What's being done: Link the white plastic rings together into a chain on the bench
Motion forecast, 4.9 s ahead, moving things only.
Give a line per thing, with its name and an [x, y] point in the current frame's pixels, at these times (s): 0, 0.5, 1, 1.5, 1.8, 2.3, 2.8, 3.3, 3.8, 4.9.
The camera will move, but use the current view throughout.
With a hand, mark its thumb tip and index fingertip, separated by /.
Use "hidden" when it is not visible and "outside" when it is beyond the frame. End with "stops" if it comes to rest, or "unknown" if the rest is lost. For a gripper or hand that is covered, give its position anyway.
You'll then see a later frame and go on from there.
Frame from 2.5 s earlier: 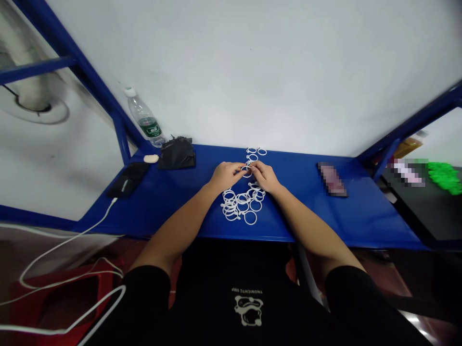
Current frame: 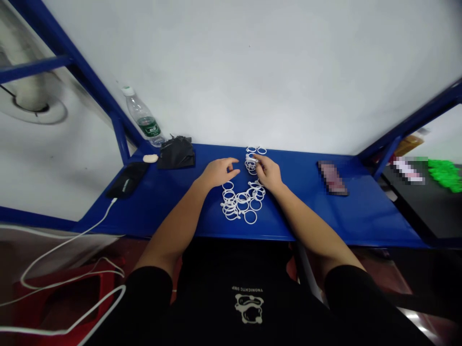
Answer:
white plastic ring: [228, 185] [232, 177] [245, 167] [247, 172] [249, 172] [242, 151] [246, 147] stops
white plastic ring: hidden hidden [252, 187] [252, 187] [252, 187] [252, 183] [253, 174] [249, 172] [251, 175] [253, 177]
left hand: [237, 172]/[239, 163] [230, 172]/[231, 173] [240, 167]/[241, 169] [243, 172]/[241, 175] [245, 174]/[244, 177] [239, 169]/[239, 157] [242, 178]/[246, 175] [245, 173]/[243, 177] [247, 178]/[243, 182] [247, 179]/[248, 175]
right hand: [257, 165]/[250, 156] [249, 171]/[244, 166] [247, 170]/[246, 173] [252, 172]/[249, 174] [254, 171]/[247, 172] [249, 182]/[248, 182] [248, 172]/[246, 172] [249, 172]/[245, 170] [251, 177]/[249, 177] [258, 171]/[254, 171]

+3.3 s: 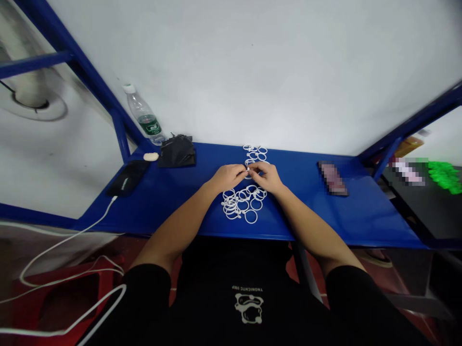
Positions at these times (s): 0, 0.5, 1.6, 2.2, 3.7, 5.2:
left hand: [246, 172]/[244, 177] [248, 177]/[244, 182] [248, 178]/[249, 175] [247, 181]/[250, 174] [232, 161]/[229, 159] [239, 163]/[238, 165]
right hand: [250, 172]/[246, 170] [252, 177]/[250, 177] [259, 171]/[255, 171] [259, 177]/[253, 170] [251, 188]/[244, 186] [251, 172]/[248, 169]

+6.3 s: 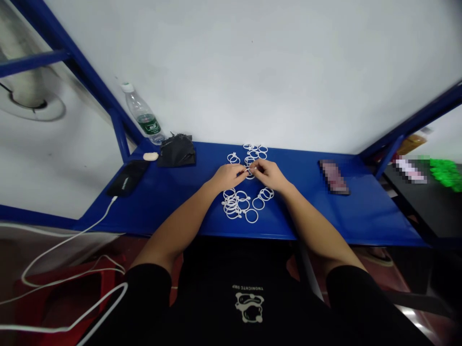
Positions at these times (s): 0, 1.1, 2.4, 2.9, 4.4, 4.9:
white plastic ring: [250, 173] [255, 158] hidden hidden hidden hidden
white plastic ring: [240, 195] [241, 192] [250, 173] [235, 161] hidden hidden
white plastic ring: [264, 194] [264, 194] [264, 194] [264, 194] [251, 170] [251, 171]
left hand: [247, 173]/[245, 177] [245, 193]/[242, 192] [248, 174]/[250, 175] [239, 167]/[240, 159] [248, 170]/[244, 175] [247, 170]/[245, 176]
right hand: [251, 171]/[251, 171] [256, 164]/[252, 160] [257, 173]/[251, 176] [262, 183]/[259, 180] [253, 171]/[250, 173] [255, 174]/[251, 177]

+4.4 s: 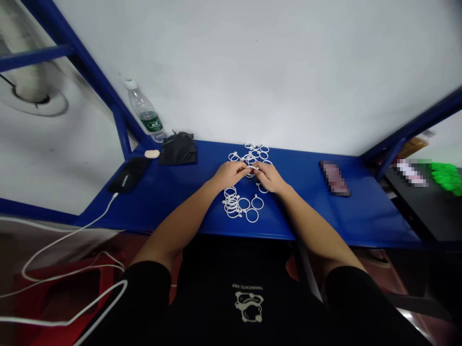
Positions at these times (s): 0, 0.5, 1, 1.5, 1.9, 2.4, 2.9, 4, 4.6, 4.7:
white plastic ring: [253, 169] [252, 170] [246, 158] [241, 153] [241, 153] [241, 153] [241, 153] hidden hidden hidden
white plastic ring: [263, 187] [263, 187] [263, 187] [263, 182] [255, 170] [251, 172] [260, 158] hidden hidden hidden
white plastic ring: hidden hidden hidden [230, 191] [230, 191] [230, 191] [230, 191] [249, 172] stops
left hand: [249, 169]/[245, 174] [248, 169]/[246, 175] [245, 165]/[241, 170] [247, 172]/[249, 166] [249, 175]/[252, 169] [245, 172]/[248, 171] [238, 190]/[234, 181] [245, 166]/[245, 168] [247, 169]/[246, 171] [248, 170]/[246, 172]
right hand: [254, 170]/[251, 173] [256, 173]/[252, 177] [258, 166]/[254, 160] [261, 185]/[259, 186] [260, 173]/[253, 173] [258, 176]/[247, 176] [265, 164]/[255, 157] [253, 171]/[250, 174] stops

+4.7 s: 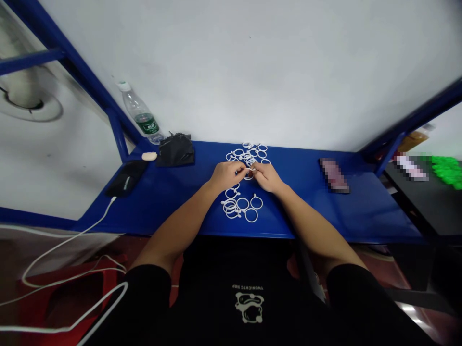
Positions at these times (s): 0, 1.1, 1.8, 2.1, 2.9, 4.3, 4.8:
white plastic ring: [248, 173] [252, 161] hidden hidden hidden hidden hidden
white plastic ring: [234, 185] [232, 182] [243, 168] [248, 172] [252, 171] hidden hidden
white plastic ring: [231, 192] [231, 192] [231, 192] [231, 192] [231, 192] [248, 170] [250, 165]
left hand: [246, 169]/[244, 171] [233, 180]/[238, 179] [237, 166]/[244, 161] [244, 169]/[244, 170] [248, 173]/[247, 174] [246, 170]/[248, 171] [247, 167]/[249, 164]
right hand: [253, 171]/[250, 176] [252, 166]/[249, 162] [246, 171]/[247, 174] [251, 169]/[249, 170] [256, 171]/[249, 174] [251, 170]/[249, 173] [257, 167]/[249, 167]

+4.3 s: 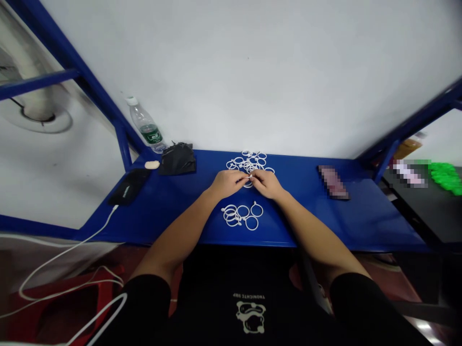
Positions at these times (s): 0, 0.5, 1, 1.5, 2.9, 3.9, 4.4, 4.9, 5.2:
white plastic ring: [248, 179] [250, 174] [261, 167] hidden hidden hidden hidden hidden hidden
white plastic ring: [257, 210] [257, 210] [256, 208] [250, 184] [264, 167] hidden hidden hidden hidden
white plastic ring: [243, 211] [243, 211] [243, 211] [243, 211] [244, 210] [246, 178] [251, 175] [260, 163] hidden
left hand: [246, 178]/[248, 178] [247, 175]/[249, 172] [257, 204]/[258, 201] [246, 180]/[250, 176] [246, 212]/[246, 202] [244, 174]/[243, 176] [248, 177]/[247, 179] [243, 185]/[237, 184] [242, 206]/[237, 197]
right hand: [251, 178]/[249, 181] [257, 175]/[250, 175] [262, 165]/[261, 159] [259, 166]/[257, 161] [262, 167]/[257, 162] [251, 176]/[247, 178] [256, 177]/[250, 180] [256, 170]/[254, 159] [254, 172]/[250, 169]

